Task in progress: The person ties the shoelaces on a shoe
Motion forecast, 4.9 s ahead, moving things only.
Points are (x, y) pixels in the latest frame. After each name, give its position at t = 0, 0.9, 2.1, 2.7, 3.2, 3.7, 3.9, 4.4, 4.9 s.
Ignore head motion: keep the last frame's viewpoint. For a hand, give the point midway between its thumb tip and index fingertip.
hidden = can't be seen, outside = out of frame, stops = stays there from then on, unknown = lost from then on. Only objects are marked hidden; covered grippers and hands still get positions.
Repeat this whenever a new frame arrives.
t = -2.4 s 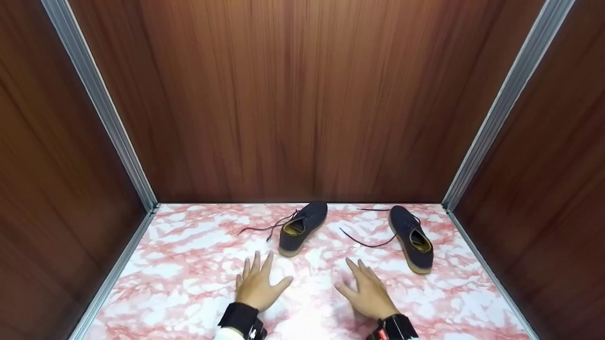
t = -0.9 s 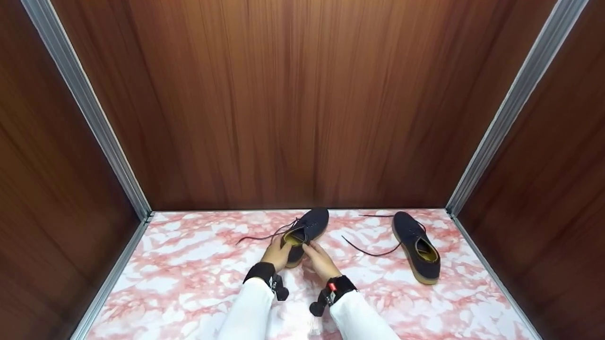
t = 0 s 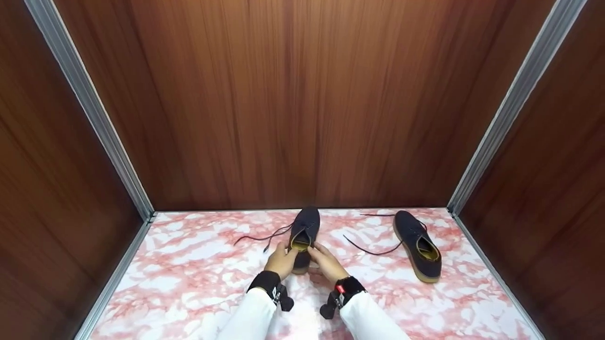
dark navy lace-up shoe with yellow lining: (303, 237) (307, 255) (314, 287) (312, 295) stops
left hand: (299, 243) (307, 266) (313, 303) (309, 307) (307, 287) (307, 278) (306, 281) (301, 282) (301, 279)
right hand: (316, 242) (325, 261) (332, 297) (333, 304) (328, 284) (318, 274) (316, 274) (321, 274) (330, 260)

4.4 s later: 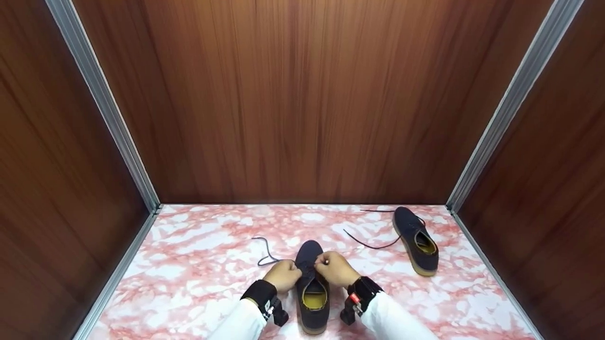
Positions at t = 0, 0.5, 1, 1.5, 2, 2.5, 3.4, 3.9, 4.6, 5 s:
left hand: (302, 272) (302, 268) (302, 262) (299, 239) (312, 229) (327, 244) (327, 250) (329, 258) stops
right hand: (321, 264) (330, 251) (344, 239) (355, 233) (359, 228) (359, 228) (348, 222) (340, 216) (352, 229) (347, 256)

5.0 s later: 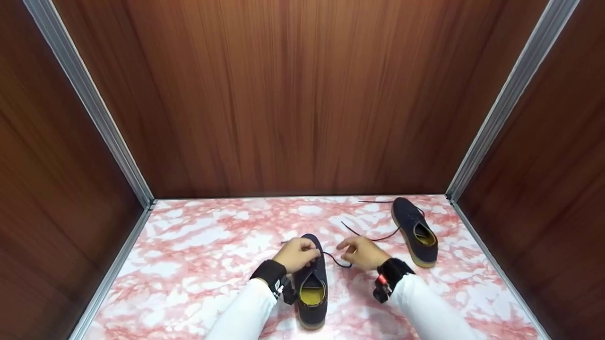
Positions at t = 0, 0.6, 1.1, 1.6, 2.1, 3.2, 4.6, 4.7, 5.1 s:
left hand: (322, 252) (320, 252) (321, 249) (314, 244) (310, 245) (312, 247) (311, 247) stops
right hand: (345, 250) (341, 264) (346, 259) (352, 256) (354, 252) (340, 246) (332, 265) (331, 268) (325, 277)

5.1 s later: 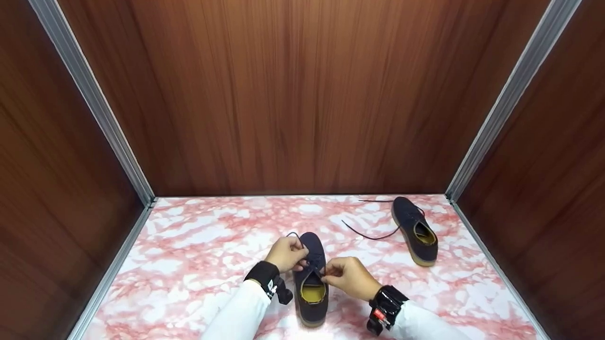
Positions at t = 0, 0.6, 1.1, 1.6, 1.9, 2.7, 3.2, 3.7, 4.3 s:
right hand: (326, 275) (336, 274) (339, 257) (325, 256) (324, 258) (331, 256) (346, 245) (350, 229) (339, 227)

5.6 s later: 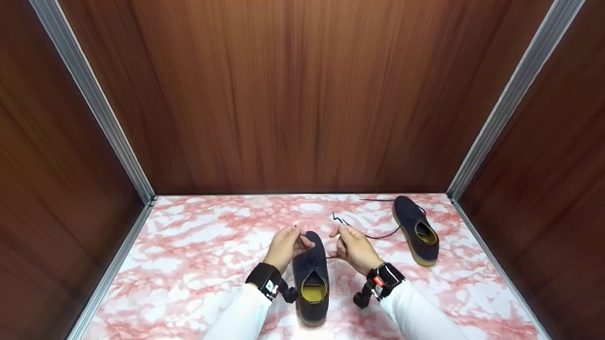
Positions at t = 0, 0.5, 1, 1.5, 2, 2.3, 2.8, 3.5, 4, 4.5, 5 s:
left hand: (307, 228) (311, 226) (306, 229) (301, 232) (295, 237) (293, 241) (290, 246) (290, 247) (292, 247) (295, 254) (296, 265)
right hand: (340, 228) (338, 229) (343, 225) (347, 226) (355, 231) (357, 234) (358, 236) (353, 240) (352, 245) (353, 243) (355, 240)

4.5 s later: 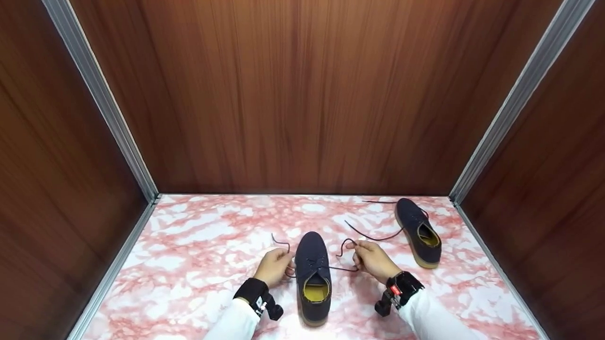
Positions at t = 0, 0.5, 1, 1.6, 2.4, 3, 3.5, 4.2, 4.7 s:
right hand: (355, 245) (358, 241) (359, 233) (350, 221) (322, 216) (331, 222) (325, 254) (314, 270) (315, 271)

